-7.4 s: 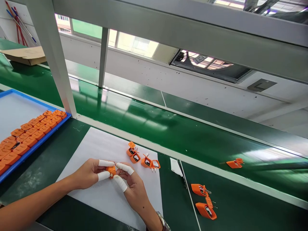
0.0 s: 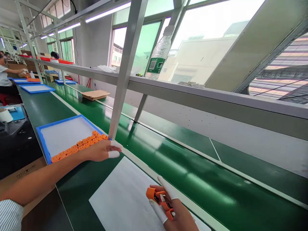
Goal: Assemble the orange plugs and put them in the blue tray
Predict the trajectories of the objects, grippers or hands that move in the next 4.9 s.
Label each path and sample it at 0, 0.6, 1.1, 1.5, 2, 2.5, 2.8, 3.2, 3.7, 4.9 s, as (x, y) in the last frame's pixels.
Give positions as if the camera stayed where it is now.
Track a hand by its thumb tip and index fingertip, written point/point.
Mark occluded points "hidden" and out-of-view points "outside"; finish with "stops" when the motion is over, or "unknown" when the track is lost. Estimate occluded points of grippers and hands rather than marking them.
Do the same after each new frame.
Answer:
orange plug: (158, 196) (146, 212) (147, 211) (147, 216) (148, 216) (147, 218) (147, 219) (148, 218) (148, 217) (90, 131)
left hand: (119, 154)/(123, 149) (155, 226)/(162, 221) (148, 215)/(153, 207) (149, 215)/(152, 219) (151, 219)/(156, 215) (152, 225)/(154, 216) (150, 224)/(156, 220) (149, 221)/(147, 215) (150, 220)/(149, 216) (94, 132)/(93, 129)
right hand: (156, 200)/(157, 180) (158, 227)/(155, 213) (156, 224)/(155, 212) (157, 226)/(156, 212) (155, 229)/(154, 212) (153, 226)/(152, 207) (150, 226)/(151, 208) outside/(154, 204) (152, 225)/(152, 205) (155, 221)/(150, 210)

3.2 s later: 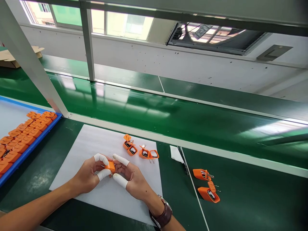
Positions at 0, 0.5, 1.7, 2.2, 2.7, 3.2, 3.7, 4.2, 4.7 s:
orange plug: (110, 167) (111, 166) (8, 120) hidden hidden hidden hidden hidden hidden
orange plug: (154, 154) (154, 154) (154, 154) (154, 154) (152, 158) (140, 172) (103, 169) (107, 167) (106, 166)
left hand: (110, 171)/(108, 167) (110, 170)/(110, 166) (16, 120)/(18, 115) (19, 126)/(25, 120) unknown
right hand: (114, 176)/(113, 155) (112, 172)/(112, 155) (115, 167)/(113, 159) unknown

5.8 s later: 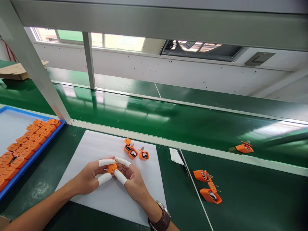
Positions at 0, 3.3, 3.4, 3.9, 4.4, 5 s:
orange plug: (144, 155) (116, 170) (115, 170) (113, 170) (113, 172) (110, 167)
left hand: (111, 176)/(117, 163) (114, 182)/(118, 168) (113, 178)/(117, 166) (112, 173)/(118, 162) (112, 176)/(119, 165) (111, 169)/(114, 161)

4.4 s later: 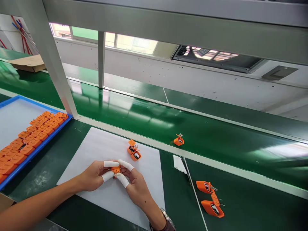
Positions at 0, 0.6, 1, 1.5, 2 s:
orange plug: (116, 170) (113, 166) stops
orange plug: (179, 141) (179, 141) (179, 141) (179, 141) (155, 131)
left hand: (115, 174)/(122, 165) (114, 167)/(118, 160) (113, 167)/(114, 157) (113, 167)/(113, 153) (115, 166)/(116, 154)
right hand: (118, 174)/(118, 160) (119, 172)/(115, 159) (118, 171)/(115, 165) (116, 171)/(115, 159) (150, 131)/(155, 121)

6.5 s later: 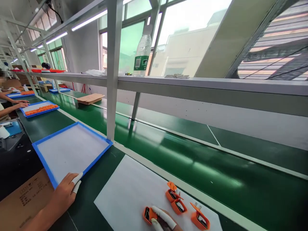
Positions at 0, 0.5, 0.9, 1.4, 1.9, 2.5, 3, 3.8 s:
orange plug: hidden (152, 205) (153, 204) (151, 205) (154, 206) (155, 209) (156, 208) (156, 211)
left hand: (70, 187)/(76, 188) (153, 219)/(157, 197) (156, 209)/(156, 204) (154, 206)/(155, 203) (155, 210)/(161, 202) (156, 214)/(161, 207) (160, 223)/(164, 206) (156, 215)/(161, 208)

